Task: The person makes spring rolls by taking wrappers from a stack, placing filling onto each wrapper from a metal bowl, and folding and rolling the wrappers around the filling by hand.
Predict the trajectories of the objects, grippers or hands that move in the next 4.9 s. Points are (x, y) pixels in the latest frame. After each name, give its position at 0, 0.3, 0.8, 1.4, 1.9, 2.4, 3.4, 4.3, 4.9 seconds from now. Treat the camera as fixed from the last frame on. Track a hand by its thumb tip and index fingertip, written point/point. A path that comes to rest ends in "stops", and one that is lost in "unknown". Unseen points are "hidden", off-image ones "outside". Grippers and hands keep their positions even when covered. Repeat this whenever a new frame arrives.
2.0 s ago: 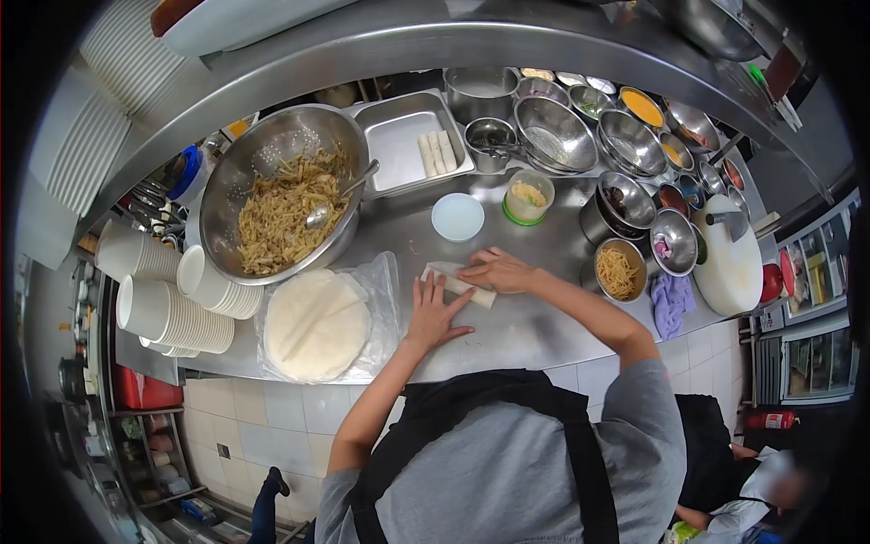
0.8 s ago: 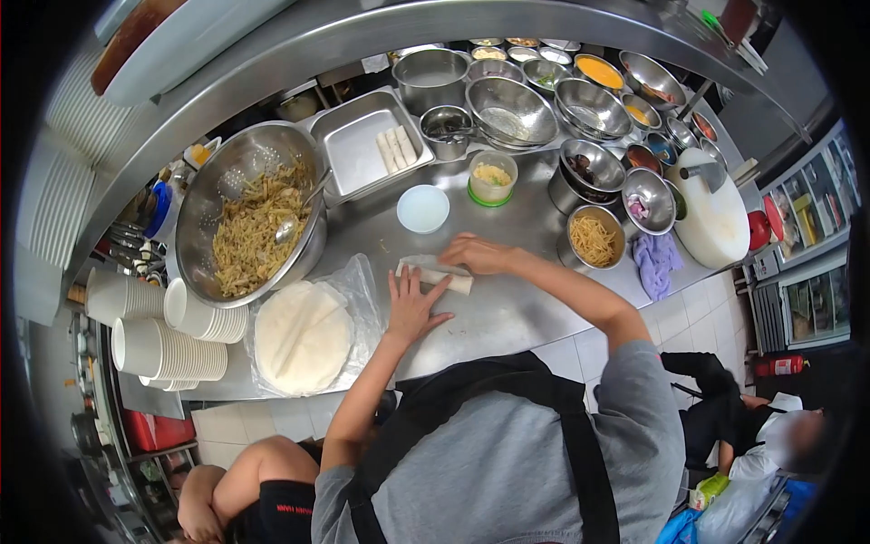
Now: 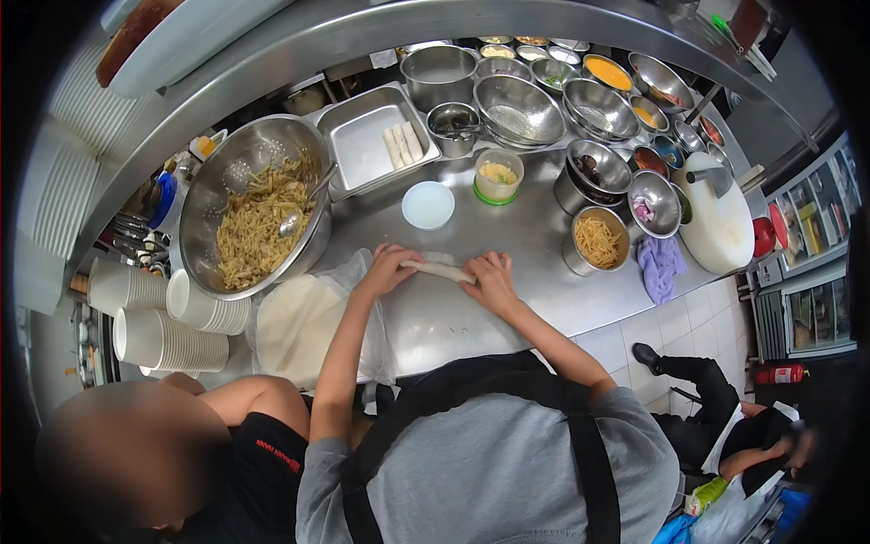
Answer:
rolled spring roll: (438, 269) (442, 263) (443, 259) (448, 262) (454, 253) (420, 190) hidden (381, 153) (381, 153)
left hand: (411, 271)/(419, 262) (417, 253)/(421, 250) (426, 266)/(434, 253) (435, 258)/(446, 253) (441, 261)/(453, 248) (419, 195)/(427, 181) (387, 153)/(384, 145) (428, 217)/(430, 201) (335, 307)/(329, 307)
right hand: (463, 284)/(466, 273) (468, 269)/(472, 266) (468, 280)/(458, 261) (518, 240)/(523, 216) (475, 267)/(470, 251) (513, 235)/(513, 218) (517, 250)/(519, 235) (489, 272)/(483, 255) (452, 303)/(440, 285)

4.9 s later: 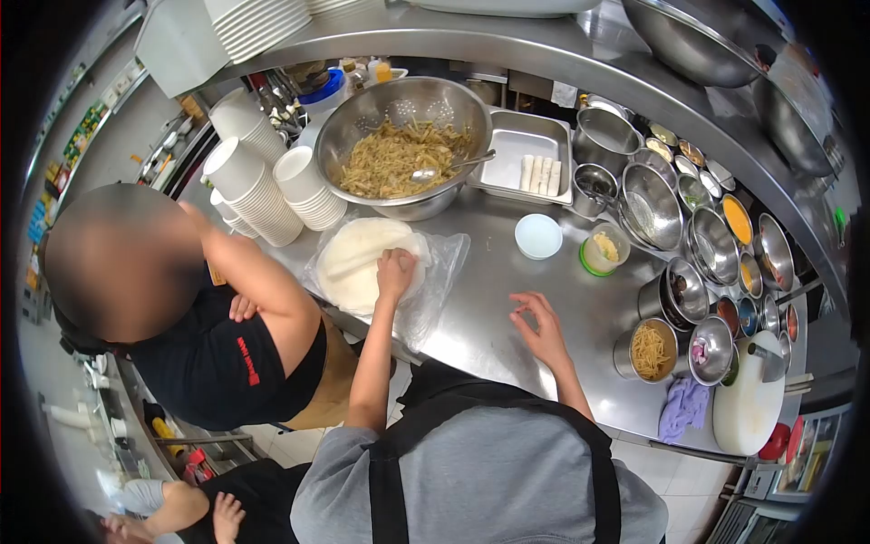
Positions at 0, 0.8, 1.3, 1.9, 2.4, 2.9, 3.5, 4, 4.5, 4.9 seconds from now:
thin round spring roll wrapper: (367, 265) (488, 286) (504, 318) (507, 318) (517, 311) (502, 322) stops
metal spoon: (453, 166) (453, 166) (453, 166) (453, 166) (453, 166) (453, 166) (442, 167) (456, 141) (449, 154) (448, 161)
left hand: (414, 263)/(409, 261) (473, 253)/(477, 249) (478, 283)/(478, 258) (477, 311)/(475, 294) (472, 285)/(471, 283) (471, 280)/(474, 269) (404, 203)/(374, 180) (423, 193)/(376, 163) (423, 195)/(382, 164) (401, 198)/(398, 190)
right hand: (514, 318)/(515, 298) (519, 296)/(533, 250) (547, 307)/(563, 281) (524, 282)/(528, 275) (569, 301)/(577, 301) (545, 284)/(549, 278) (455, 158)/(455, 153) (459, 137)/(462, 138) (463, 158)/(457, 160) (458, 157)/(450, 160)

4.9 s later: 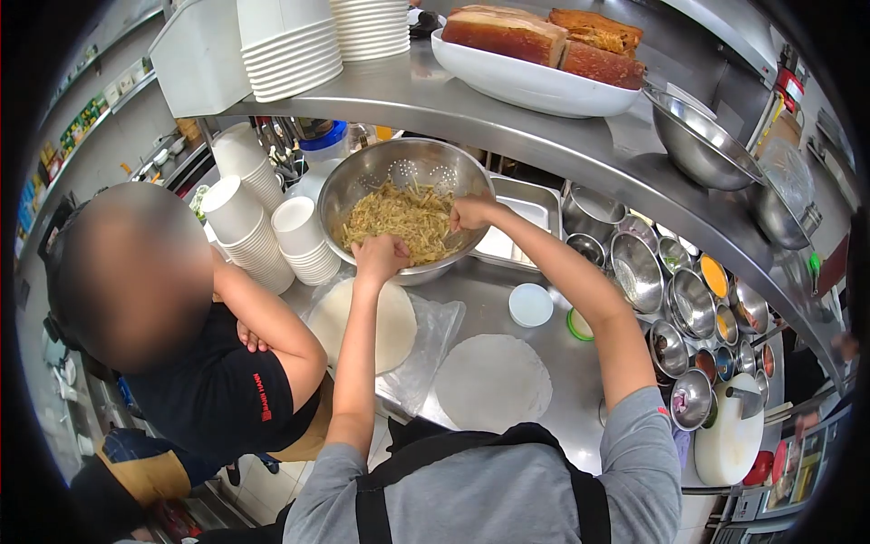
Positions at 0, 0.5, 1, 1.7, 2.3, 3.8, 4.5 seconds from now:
metal spoon: (453, 231) (449, 239) (449, 225) (512, 362) (505, 380) (456, 227) (463, 222)
portion of shredded vegetable filling: hidden hidden hidden (490, 371) (488, 392) stops
left hand: (407, 266)/(404, 258) (401, 254)/(401, 249) (403, 235)/(403, 230) (473, 376)/(476, 372) (476, 395)/(497, 384) (407, 257)/(410, 242) (406, 249)/(411, 238)
right hand: (462, 228)/(454, 230) (454, 236)/(446, 236) (459, 224)/(453, 222) (525, 360)/(522, 360) (520, 368)/(517, 368) (465, 221)/(462, 221) (486, 220)/(480, 216)

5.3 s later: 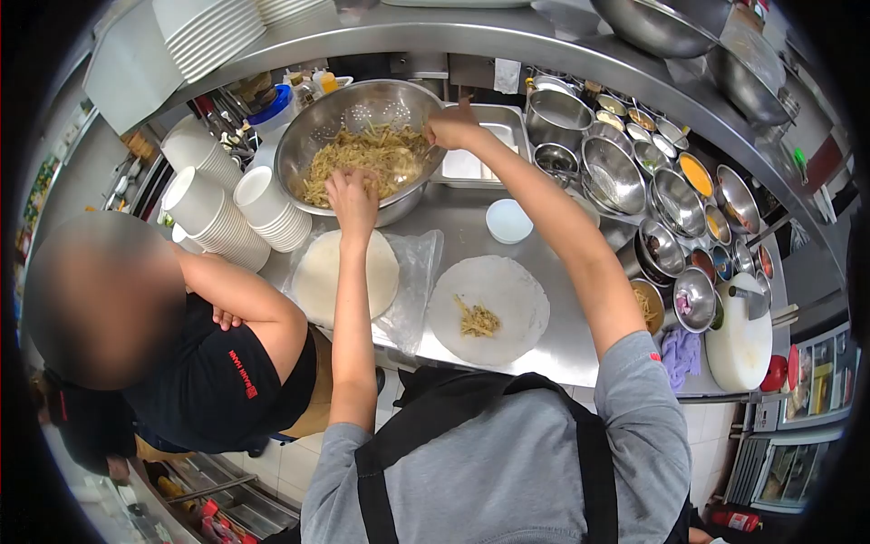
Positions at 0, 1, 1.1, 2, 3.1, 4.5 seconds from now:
metal spoon: (424, 151) (417, 147) (408, 150) (408, 148) (429, 139) (527, 275)
left hand: (370, 188)/(370, 175) (356, 197)/(357, 179) (357, 198)/(357, 180) (351, 196)/(353, 180) (351, 200)/(352, 183) (459, 303)/(477, 297)
right hand: (438, 138)/(434, 142) (427, 132)/(427, 131) (413, 146)/(414, 144) (430, 140)/(428, 140) (440, 137)/(439, 134) (538, 247)/(536, 251)

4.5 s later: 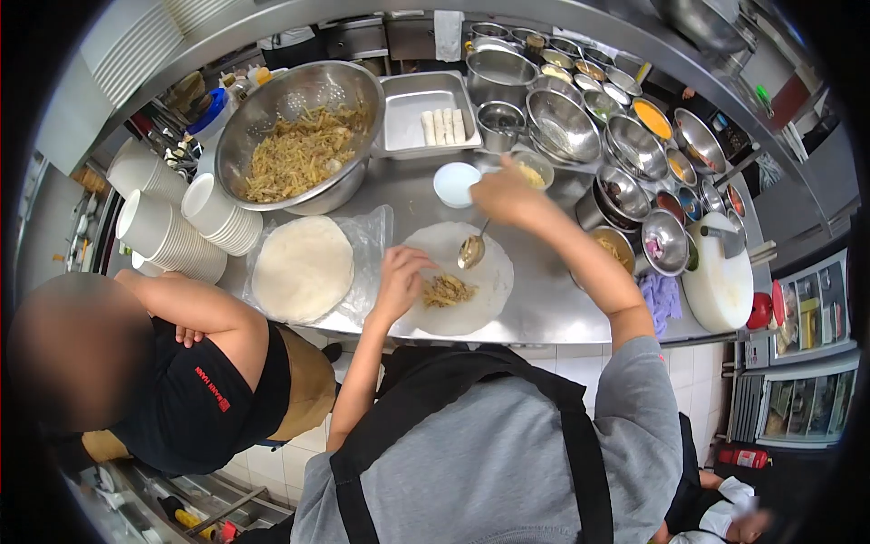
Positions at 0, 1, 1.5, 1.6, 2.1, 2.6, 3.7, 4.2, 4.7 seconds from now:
metal spoon: (480, 237) (340, 126) (352, 123) (354, 123) (359, 113) (445, 196) (372, 122) (338, 141) hidden
left hand: (414, 276)/(431, 267) (290, 180)/(275, 155) (294, 183)/(282, 157) (295, 183)/(283, 158) (303, 188)/(298, 168) (336, 237)/(339, 218) (376, 291)/(380, 279) (404, 280)/(414, 266) (417, 287)/(415, 282)
right hand: (487, 206)/(486, 210) (347, 123)/(352, 123) (360, 116)/(360, 118) (365, 116)/(365, 117) (372, 107)/(368, 106) (478, 180)/(474, 181) (409, 119)/(402, 109) (352, 149)/(351, 138) (477, 261)/(477, 258)

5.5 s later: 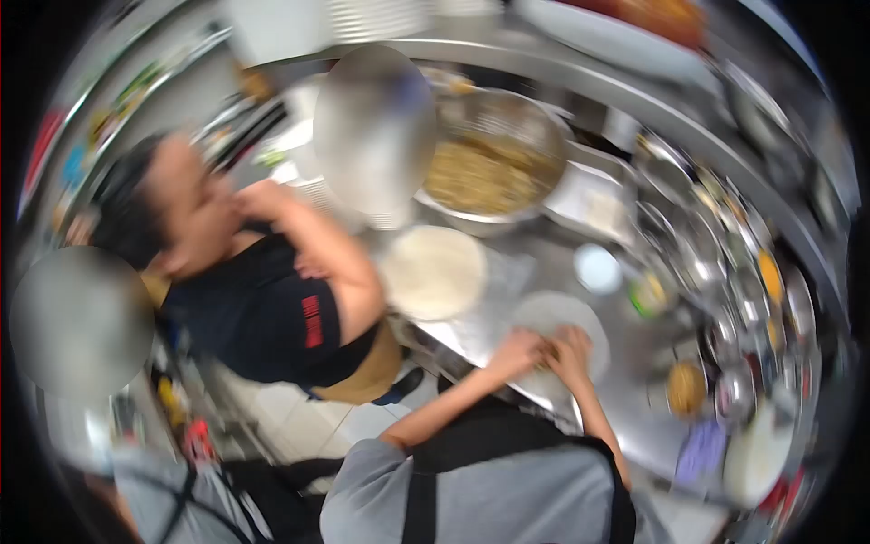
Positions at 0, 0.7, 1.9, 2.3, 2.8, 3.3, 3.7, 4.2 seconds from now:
left hand: (541, 359)/(541, 356) (528, 352)/(529, 339) (534, 343)/(537, 339) (524, 344)/(528, 340) (540, 351)/(547, 344) (546, 363)/(558, 344) (546, 364)/(559, 346) (533, 356)/(539, 343)
right hand: (543, 356)/(547, 345) (533, 371)/(549, 330) (553, 352)/(556, 348) (541, 347)/(542, 344) (562, 357)/(565, 353) (561, 368)/(566, 352) (559, 370)/(568, 349) (545, 365)/(553, 348)

